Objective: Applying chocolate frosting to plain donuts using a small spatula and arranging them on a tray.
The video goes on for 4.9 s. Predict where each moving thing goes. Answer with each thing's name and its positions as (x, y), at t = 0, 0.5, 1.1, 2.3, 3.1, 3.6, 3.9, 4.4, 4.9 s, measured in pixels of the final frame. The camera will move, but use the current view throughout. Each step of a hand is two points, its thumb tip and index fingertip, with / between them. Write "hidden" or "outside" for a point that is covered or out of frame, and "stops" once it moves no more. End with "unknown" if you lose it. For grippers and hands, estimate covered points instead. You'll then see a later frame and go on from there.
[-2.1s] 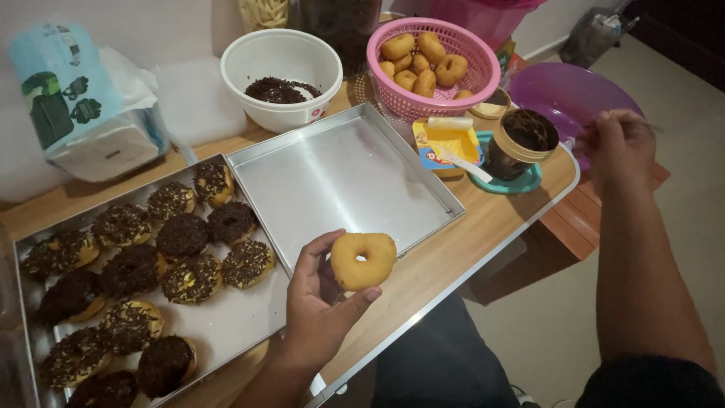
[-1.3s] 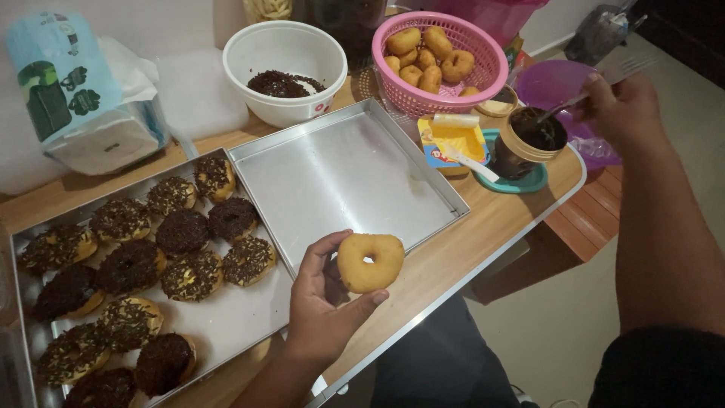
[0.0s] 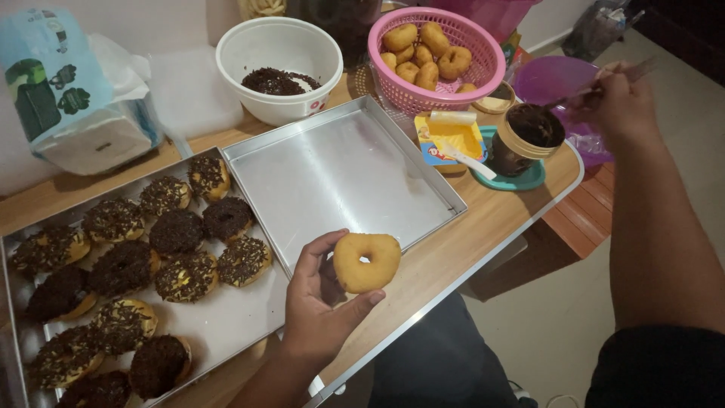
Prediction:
metal fork: (596, 87) (598, 87) (591, 98) (590, 132) (586, 133) (588, 144) (577, 140) (579, 136) (600, 136)
right hand: (606, 76)/(599, 77) (618, 73)/(612, 70) (595, 86)/(599, 68) (645, 123)/(615, 126) (617, 135)/(616, 136) (639, 132)/(594, 142) (632, 132)/(597, 158) (612, 133)/(611, 137) (638, 123)/(617, 132)

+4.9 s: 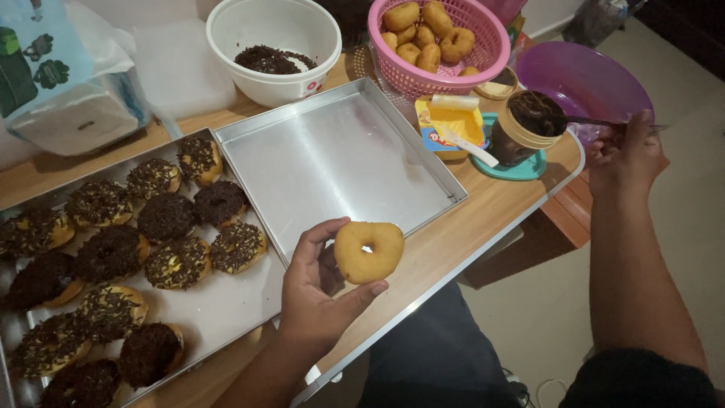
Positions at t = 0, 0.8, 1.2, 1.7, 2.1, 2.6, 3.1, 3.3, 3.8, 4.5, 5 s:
ring donut: (368, 250) (368, 251) (379, 256) (382, 255) (378, 256) (368, 254) (373, 259) (363, 248) (358, 236) (355, 234) (364, 249)
metal fork: (606, 124) (597, 120) (506, 207) (450, 250) (457, 250) (513, 229) (460, 237) (465, 235) (452, 224) (481, 195) (442, 246)
left hand: (387, 286)/(348, 225) (387, 286)/(348, 226) (393, 296)/(361, 231) (396, 299)/(366, 230) (390, 300)/(360, 232) (383, 297)/(349, 229) (338, 271)/(388, 235) (326, 249)/(377, 232) (322, 235)/(370, 226) (319, 234)/(365, 224) (326, 239)/(376, 228)
right hand: (646, 111)/(623, 120) (635, 118)/(626, 125) (586, 199)/(560, 201) (484, 239)/(476, 243) (494, 237)/(488, 241) (561, 233)/(543, 226) (500, 213)/(481, 216) (507, 217)/(487, 209) (506, 284)/(487, 252) (479, 253)/(477, 237) (465, 245)/(444, 230)

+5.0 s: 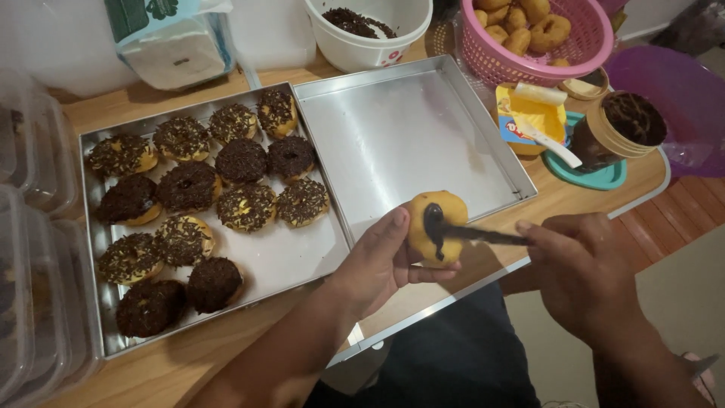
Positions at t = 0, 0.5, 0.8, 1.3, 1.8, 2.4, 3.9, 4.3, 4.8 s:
ring donut: (436, 228) (437, 225) (439, 224) (446, 225) (449, 229) (442, 229) (448, 237) stops
metal fork: (515, 240) (516, 229) (518, 238) (505, 260) (515, 238) (528, 244) (531, 263) (511, 249) (528, 258)
left hand: (404, 211)/(448, 210) (407, 214)/(446, 206) (412, 218)/(449, 202) (434, 236)/(441, 193) (435, 240)/(443, 199) (413, 220)/(450, 220) (424, 233)/(451, 208) (427, 235)/(452, 211) (418, 224)/(455, 212)
right hand: (539, 243)/(524, 224) (536, 237)/(527, 217) (541, 246)/(528, 226) (519, 279)/(507, 244) (542, 260)/(521, 235) (543, 245)/(539, 231) (560, 248)/(539, 246) (526, 245)/(514, 236) (533, 247)/(531, 239)

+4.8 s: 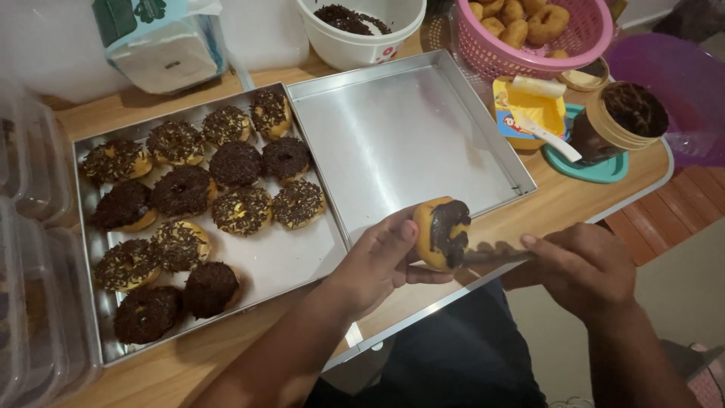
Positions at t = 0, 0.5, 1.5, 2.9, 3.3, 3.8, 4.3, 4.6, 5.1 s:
metal fork: (526, 255) (529, 239) (522, 255) (507, 245) (526, 244) (533, 258) (530, 250) (605, 200) (706, 112)
left hand: (411, 224)/(451, 210) (413, 224)/(442, 206) (407, 218)/(448, 209) (440, 247)/(443, 197) (447, 262)/(447, 200) (434, 246)/(443, 205) (419, 236)/(451, 216) (405, 227)/(438, 208) (411, 234)/(443, 216)
right hand: (531, 243)/(528, 236) (545, 236)/(541, 230) (547, 243)/(528, 243) (521, 243)/(510, 234) (538, 240)/(533, 230) (542, 249)/(539, 241) (548, 241)/(539, 232) (633, 210)/(631, 200) outside/(715, 129)

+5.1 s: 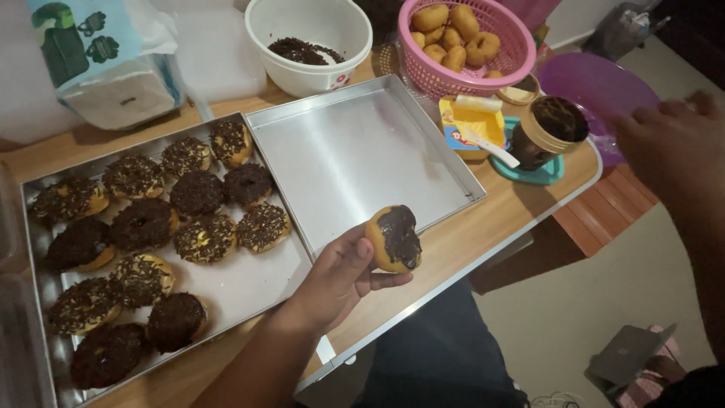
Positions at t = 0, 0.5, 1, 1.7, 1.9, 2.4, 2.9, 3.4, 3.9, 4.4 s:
metal fork: (617, 118) (605, 135) (608, 140) (587, 166) (524, 209) (467, 256) (491, 252) (495, 239) (496, 233) (479, 229)
left hand: (369, 243)/(400, 224) (369, 240)/(399, 221) (367, 235)/(399, 219) (359, 225)/(393, 202) (362, 229)/(393, 202) (368, 228)/(406, 213) (362, 228)/(405, 218) (373, 234)/(399, 214) (377, 238)/(400, 213) (385, 246)/(402, 212)
right hand: (640, 137)/(626, 131) (618, 130)/(606, 126) (632, 163)/(629, 165) (598, 170)/(589, 185) (538, 229)/(535, 229) (470, 251)/(479, 251) (518, 241)/(515, 251) (522, 234)/(515, 236) (517, 232)/(517, 231) (493, 238)/(497, 235)

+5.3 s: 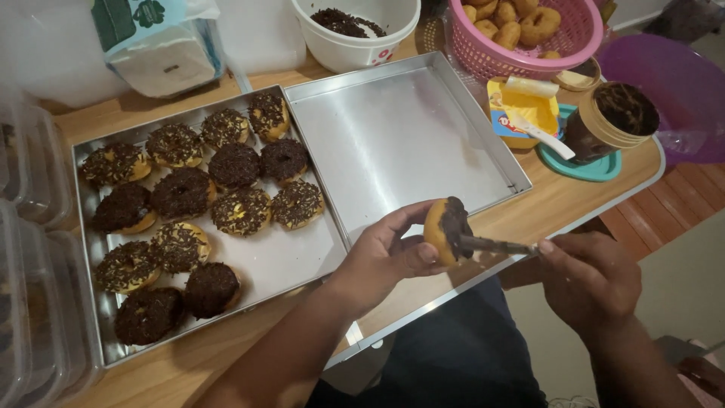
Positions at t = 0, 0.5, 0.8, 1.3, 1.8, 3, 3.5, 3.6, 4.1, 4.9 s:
ring donut: (447, 231) (445, 230) (446, 232) (438, 224) (426, 208) (429, 210) (432, 210) (436, 217) (422, 209) (436, 224)
metal fork: (524, 248) (540, 232) (535, 239) (531, 247) (517, 240) (526, 238) (502, 255) (488, 266) (499, 261) (547, 241)
left hand: (438, 250)/(442, 206) (424, 237)/(443, 209) (425, 235)/(444, 214) (421, 233)/(434, 203) (408, 220)/(414, 192) (427, 238)/(411, 190) (420, 236)/(416, 189) (424, 244)/(422, 193) (401, 235)/(406, 187) (409, 240)/(430, 200)
right hand: (541, 243)/(544, 245) (559, 234)/(562, 231) (556, 237)/(553, 236) (547, 252)/(554, 250) (530, 255)/(534, 248) (538, 242)/(546, 238) (515, 270)/(506, 265) (493, 270)/(484, 269) (510, 271)/(503, 275) (569, 239)/(571, 245)

